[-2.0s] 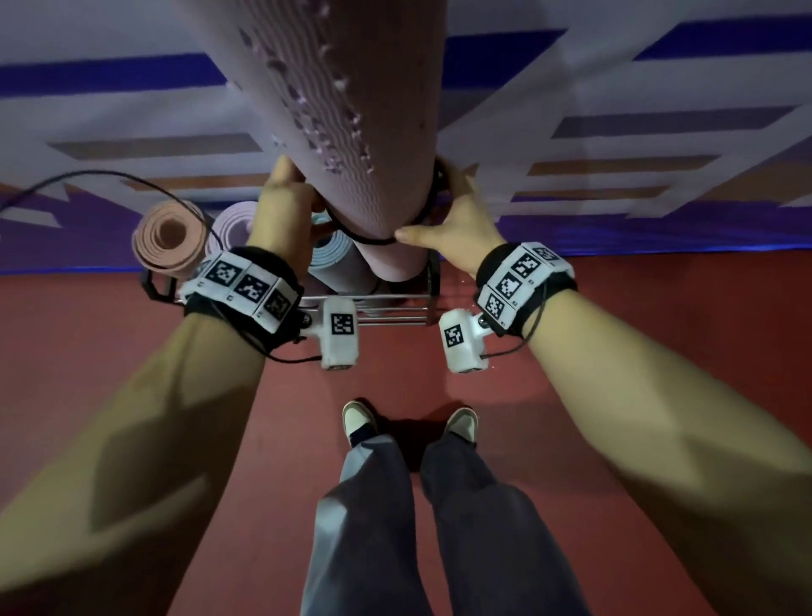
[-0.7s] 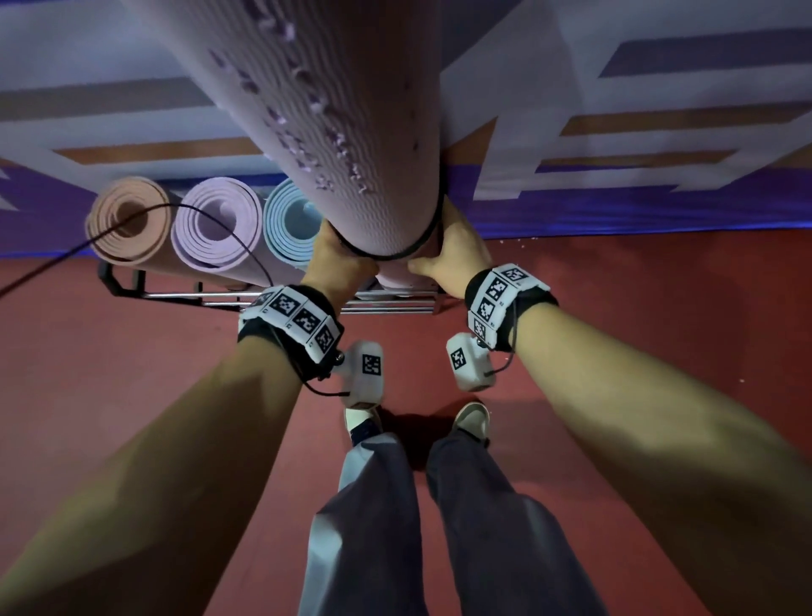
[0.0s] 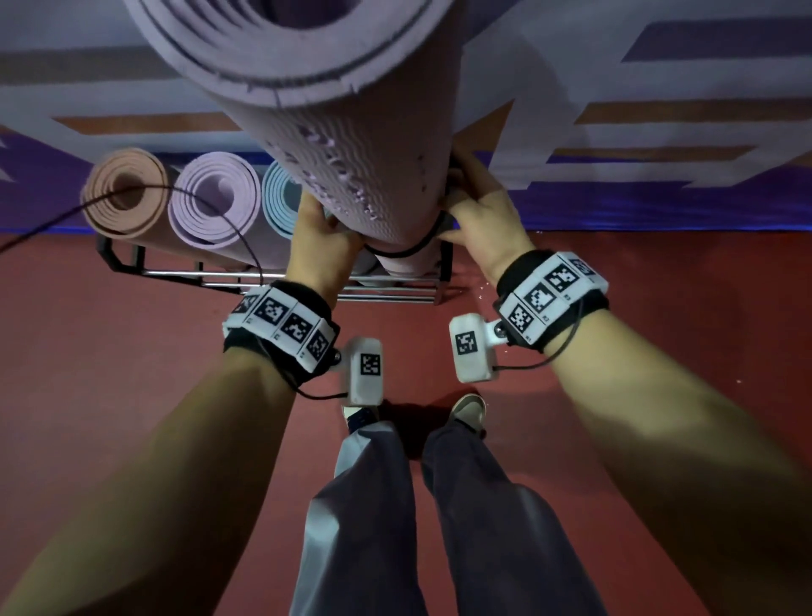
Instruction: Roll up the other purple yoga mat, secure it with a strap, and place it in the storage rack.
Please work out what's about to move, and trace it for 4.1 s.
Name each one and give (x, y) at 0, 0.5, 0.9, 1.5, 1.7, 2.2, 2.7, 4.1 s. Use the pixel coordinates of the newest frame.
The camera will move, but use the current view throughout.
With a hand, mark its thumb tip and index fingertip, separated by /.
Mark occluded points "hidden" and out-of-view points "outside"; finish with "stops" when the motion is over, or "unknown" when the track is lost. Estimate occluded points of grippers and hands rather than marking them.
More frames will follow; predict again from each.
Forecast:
mauve-purple rolled yoga mat with black strap: (362, 146) (347, 139) (350, 158) (344, 195) (338, 197) (352, 218) (345, 198) (384, 200)
left hand: (370, 235)/(350, 196) (346, 241)/(343, 232) (359, 246)/(348, 219) (397, 312)/(395, 295) (401, 302)/(387, 278) (421, 290)/(409, 292) (408, 283)/(407, 281) (319, 154)/(342, 168)
right hand: (440, 195)/(432, 145) (422, 191)/(414, 134) (435, 185)/(432, 144) (462, 287)/(463, 259) (445, 274)/(442, 245) (428, 275)/(428, 244) (435, 277)/(430, 260) (430, 134)/(414, 154)

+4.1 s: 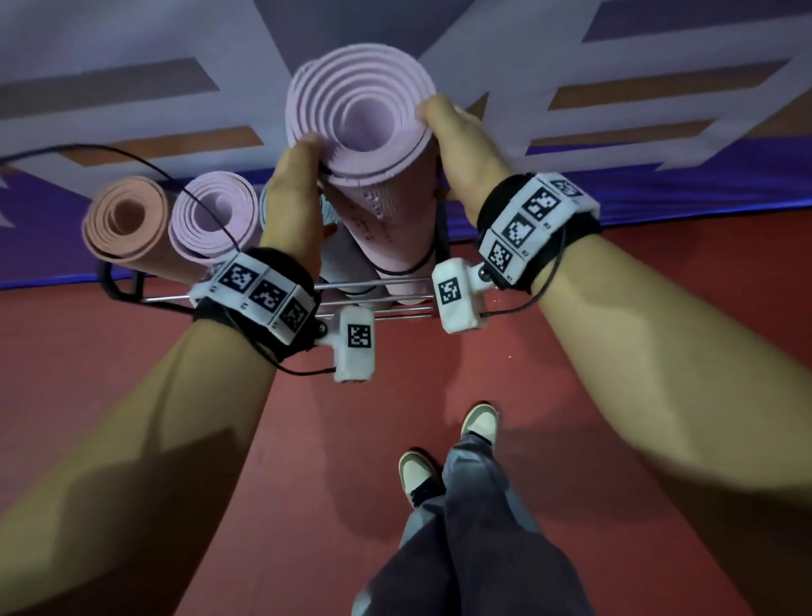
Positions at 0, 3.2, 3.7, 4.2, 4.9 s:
mauve-purple rolled yoga mat with black strap: (378, 178) (328, 227) (340, 211) (382, 183) (386, 205)
right hand: (417, 106)/(403, 132) (424, 295)/(422, 297) (445, 287)/(442, 284) (440, 137)/(430, 138) (421, 173)/(418, 163)

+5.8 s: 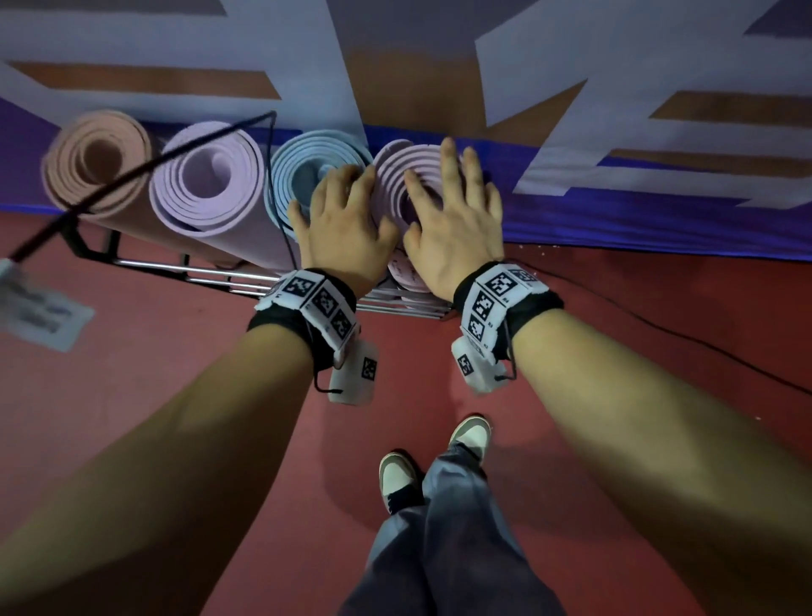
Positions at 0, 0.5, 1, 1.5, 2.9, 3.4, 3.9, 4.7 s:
mauve-purple rolled yoga mat with black strap: (409, 191) (421, 201) (423, 218) (418, 213) (382, 228) (382, 228) (382, 228) (397, 218)
light blue rolled yoga mat: (315, 178) (319, 184) (331, 179) (327, 179) (313, 184) (292, 191) stops
lavender rolled yoga mat: (216, 191) (216, 191) (216, 191) (216, 191) (220, 199) (184, 198) (215, 206) (230, 208)
salmon-brown rolled yoga mat: (108, 171) (108, 171) (108, 171) (108, 171) (108, 171) (109, 171) (134, 178) (111, 175)
left hand: (387, 218)/(370, 169) (349, 247)/(320, 178) (340, 241)/(325, 206) (344, 243)/(324, 207) (218, 251)/(202, 235) (123, 206)/(109, 159) (120, 215)/(113, 200) (210, 219)/(185, 142)
right hand: (412, 225)/(413, 169) (377, 273)/(390, 191) (413, 277)/(389, 205) (406, 269)/(383, 199) (317, 237)/(333, 191) (173, 252)/(188, 201) (204, 255)/(182, 188) (344, 212)/(382, 167)

